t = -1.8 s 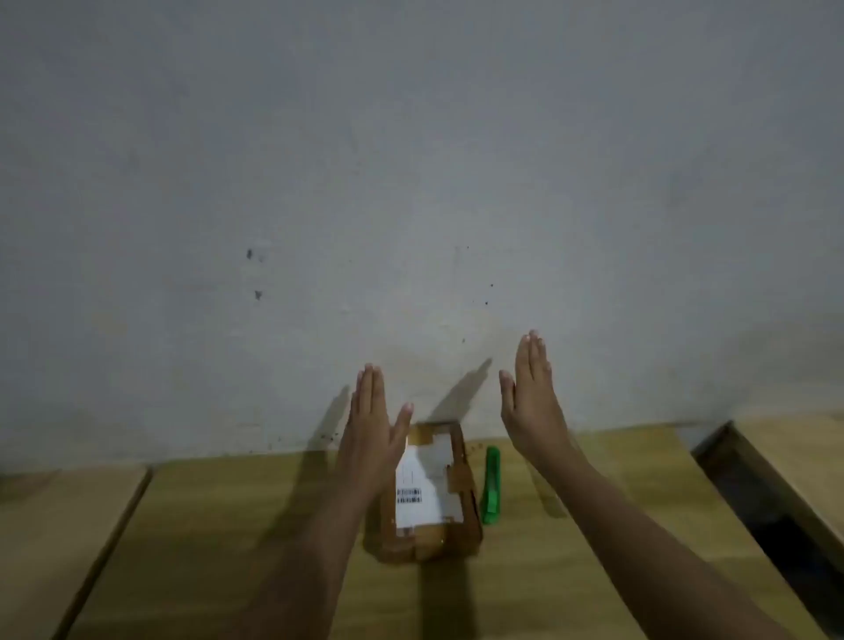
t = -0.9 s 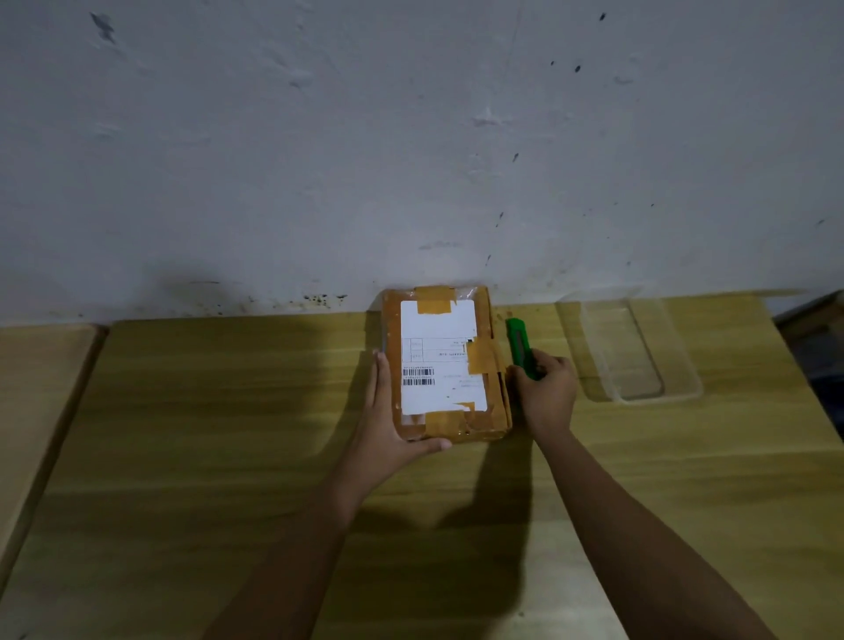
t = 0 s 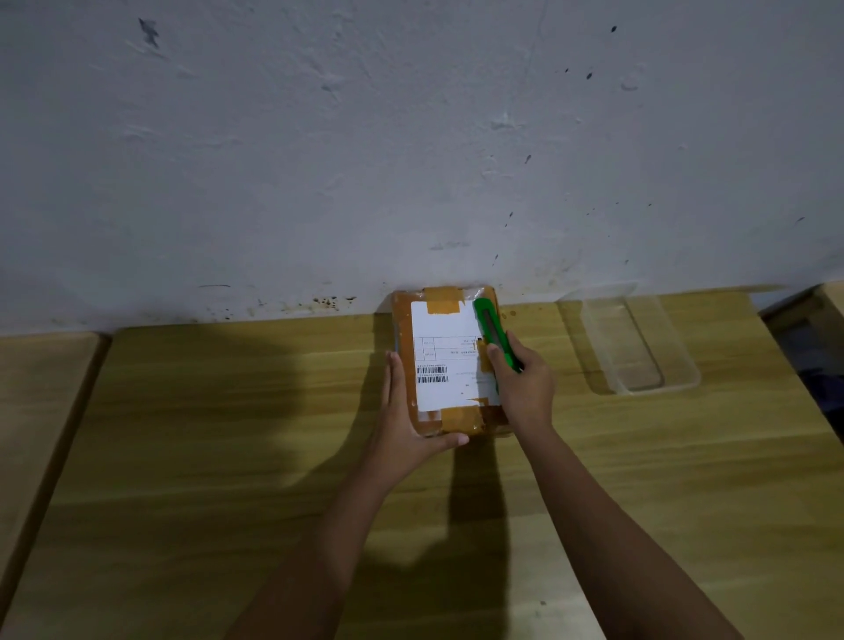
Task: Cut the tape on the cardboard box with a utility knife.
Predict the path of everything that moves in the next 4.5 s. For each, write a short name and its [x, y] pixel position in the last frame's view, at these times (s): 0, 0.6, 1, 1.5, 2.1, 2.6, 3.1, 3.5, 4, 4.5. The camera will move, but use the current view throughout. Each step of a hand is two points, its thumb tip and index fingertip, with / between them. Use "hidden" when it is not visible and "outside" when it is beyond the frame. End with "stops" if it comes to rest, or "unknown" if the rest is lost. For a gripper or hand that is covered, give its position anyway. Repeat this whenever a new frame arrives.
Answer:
brown cardboard box with white shipping label: [451, 362] [485, 524] [487, 522] [481, 514] [460, 498] [467, 482] [463, 465] stops
green utility knife: [497, 338] [528, 458] [574, 453] [541, 440] [545, 430] [526, 397] [549, 391] [547, 393] [564, 413] [609, 440]
left hand: [470, 437]/[389, 346] [503, 596]/[400, 482] [434, 473]/[394, 430] [429, 457]/[399, 412] [418, 439]/[399, 393] [433, 404]/[437, 366] [441, 388]/[439, 359] [452, 390]/[436, 360] [450, 389]/[434, 360] [420, 393]/[397, 369]
right hand: [494, 344]/[511, 328] [530, 468]/[542, 440] [579, 465]/[571, 446] [549, 454]/[545, 414] [552, 440]/[551, 406] [540, 404]/[528, 380] [565, 397]/[551, 374] [566, 397]/[549, 375] [583, 419]/[568, 395] [626, 452]/[613, 422]

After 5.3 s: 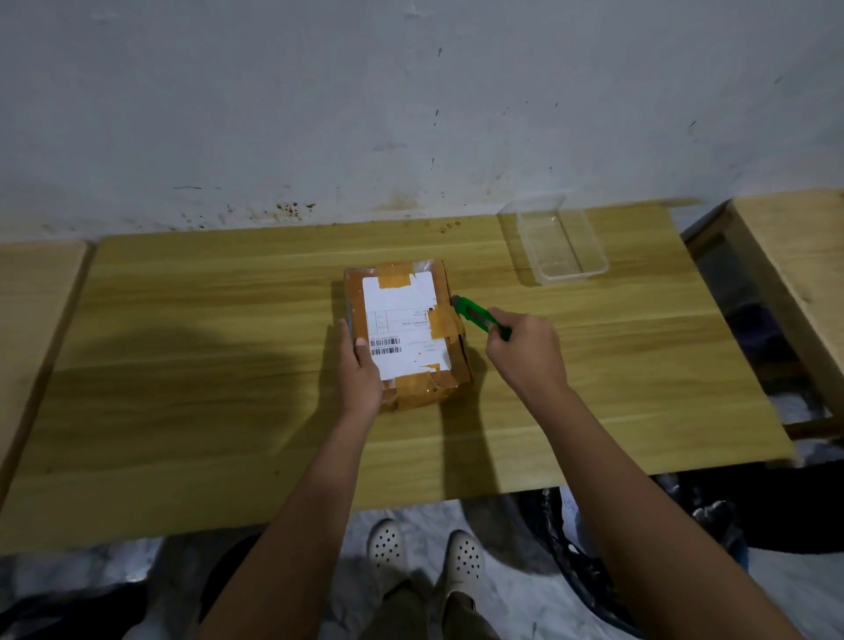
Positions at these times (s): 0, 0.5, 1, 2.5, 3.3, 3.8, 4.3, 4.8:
brown cardboard box with white shipping label: [405, 331] [413, 330] [410, 331] [421, 341] [427, 330] [418, 333] stops
green utility knife: [483, 318] [479, 311] [476, 321] [508, 324] [543, 336] [533, 339] [533, 333] [535, 328]
left hand: [360, 337]/[343, 317] [368, 342]/[347, 324] [366, 343]/[348, 326] [406, 360]/[409, 316] [468, 388]/[453, 321] [465, 388]/[440, 323] stops
right hand: [498, 325]/[489, 310] [497, 318]/[487, 312] [498, 336]/[490, 327] [519, 337]/[522, 317] [554, 351]/[558, 330] [546, 350]/[545, 333] [550, 342]/[545, 323] [553, 341]/[547, 323]

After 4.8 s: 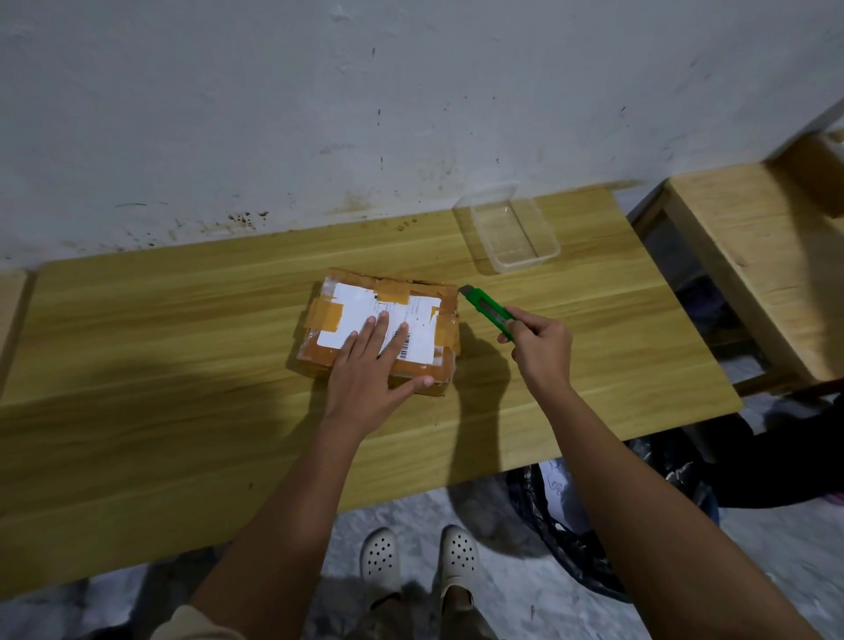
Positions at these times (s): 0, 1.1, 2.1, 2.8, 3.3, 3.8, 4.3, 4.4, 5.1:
green utility knife: [494, 314] [488, 336] [485, 360] [485, 330] [484, 332] [482, 331] [478, 337] [478, 338] [498, 370]
right hand: [512, 325]/[506, 308] [510, 340]/[502, 327] [502, 375]/[493, 366] [502, 342]/[501, 325] [502, 344]/[496, 328] [499, 345]/[492, 331] [496, 350]/[491, 335] [494, 353]/[490, 336] [516, 386]/[513, 368]

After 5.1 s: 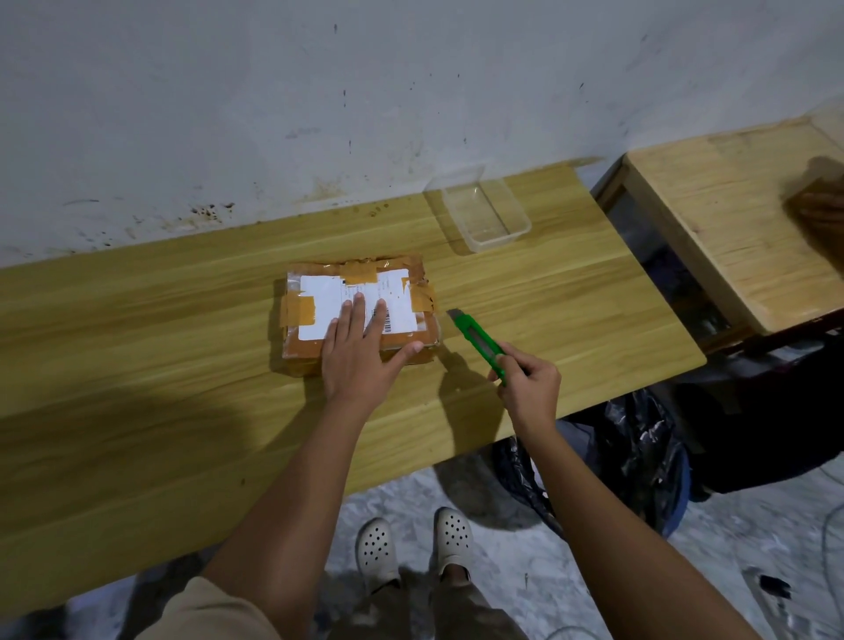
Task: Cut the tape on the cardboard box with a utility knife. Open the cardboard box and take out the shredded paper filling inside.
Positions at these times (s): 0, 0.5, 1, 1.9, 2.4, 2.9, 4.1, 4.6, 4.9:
brown cardboard box with white shipping label: [360, 311] [342, 327] [338, 311] [340, 282] [338, 279] [351, 282] [348, 285] [342, 279] [336, 279]
green utility knife: [483, 344] [456, 303] [442, 299] [412, 231] [401, 216] [426, 240] stops
left hand: [419, 342]/[379, 295] [350, 337]/[306, 306] [329, 316]/[251, 309] [314, 280]/[265, 246] [312, 268]/[263, 240] [339, 323]/[297, 300] [339, 336]/[303, 298] [311, 313]/[299, 291] [302, 306]/[293, 286]
right hand: [501, 359]/[497, 342] [466, 310]/[463, 301] [452, 302]/[450, 285] [416, 242]/[428, 230] [405, 219]/[415, 212] [380, 230]/[380, 214] [428, 269]/[426, 269] [414, 281]/[413, 252] [402, 277]/[398, 259]

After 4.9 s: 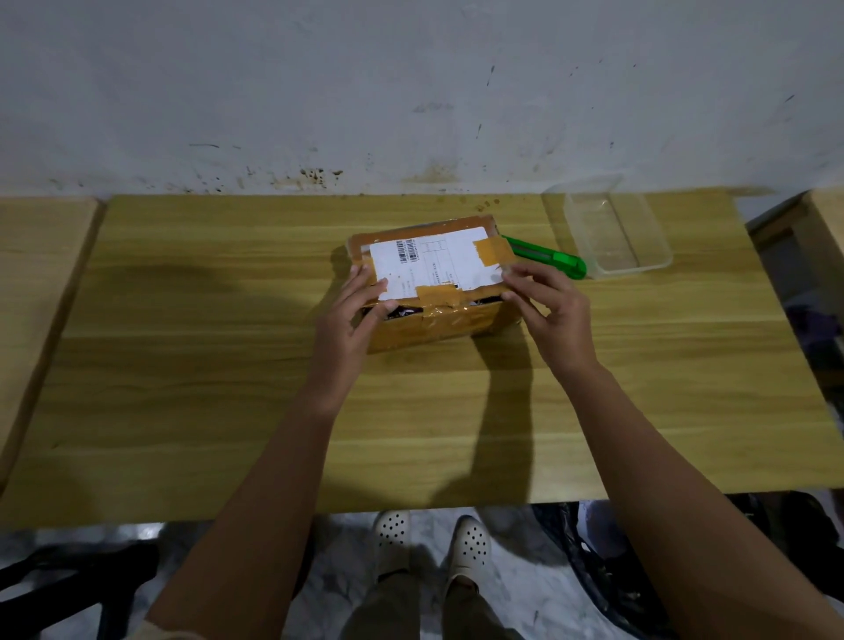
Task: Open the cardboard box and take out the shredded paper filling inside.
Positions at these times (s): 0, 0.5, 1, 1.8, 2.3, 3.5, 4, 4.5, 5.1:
brown cardboard box with white shipping label: [433, 280] [432, 279] [429, 280] [431, 281] [431, 282] [432, 256] [434, 271] stops
bunch of white shredded paper: hidden [465, 313] [465, 313] [465, 313] [465, 313] [465, 313] [465, 313] [438, 295] [432, 300]
left hand: [391, 302]/[386, 277] [404, 319]/[346, 278] [400, 330]/[352, 284] [397, 322]/[358, 283] [398, 328]/[355, 286] [371, 274]/[349, 250] [359, 298]/[348, 271] [424, 271]/[396, 242] [428, 291]/[397, 259]
right hand: [505, 293]/[505, 272] [498, 295]/[494, 289] [494, 289]/[491, 283] [459, 319]/[453, 305] [466, 304]/[453, 298] [494, 144]/[511, 104] [494, 190]/[506, 170] [450, 291]/[476, 254] [422, 321]/[471, 254]

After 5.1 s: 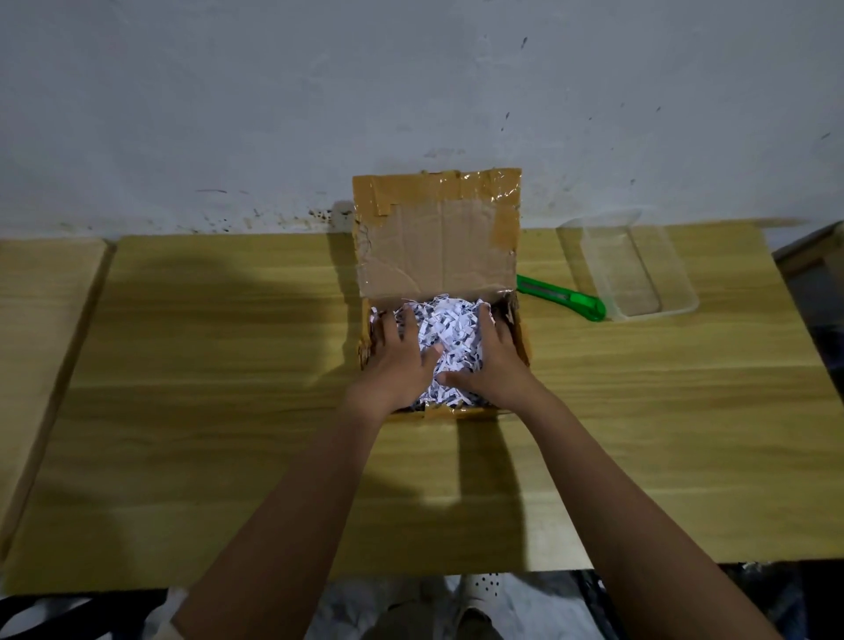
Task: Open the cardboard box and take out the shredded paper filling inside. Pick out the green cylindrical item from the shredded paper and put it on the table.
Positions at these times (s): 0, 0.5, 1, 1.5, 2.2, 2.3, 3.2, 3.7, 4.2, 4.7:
bunch of white shredded paper: [444, 348] [447, 347] [448, 346] [445, 341] [547, 302] [640, 308] [772, 425] [787, 430] [798, 439] [805, 445]
left hand: [440, 341]/[408, 304] [439, 333]/[416, 301] [439, 330]/[421, 300] [439, 324]/[425, 290] [522, 266]/[518, 227] [609, 265]/[606, 225] [735, 394]/[705, 347] [737, 399]/[716, 352] [742, 399]/[724, 354] [619, 338]/[598, 297]
right hand: [434, 374]/[484, 299] [435, 377]/[479, 301] [440, 373]/[464, 305] [436, 367]/[456, 317] [512, 325]/[539, 268] [594, 326]/[618, 267] [734, 417]/[763, 370] [770, 423]/[794, 375] [813, 428]/[823, 386] [688, 372]/[688, 331]

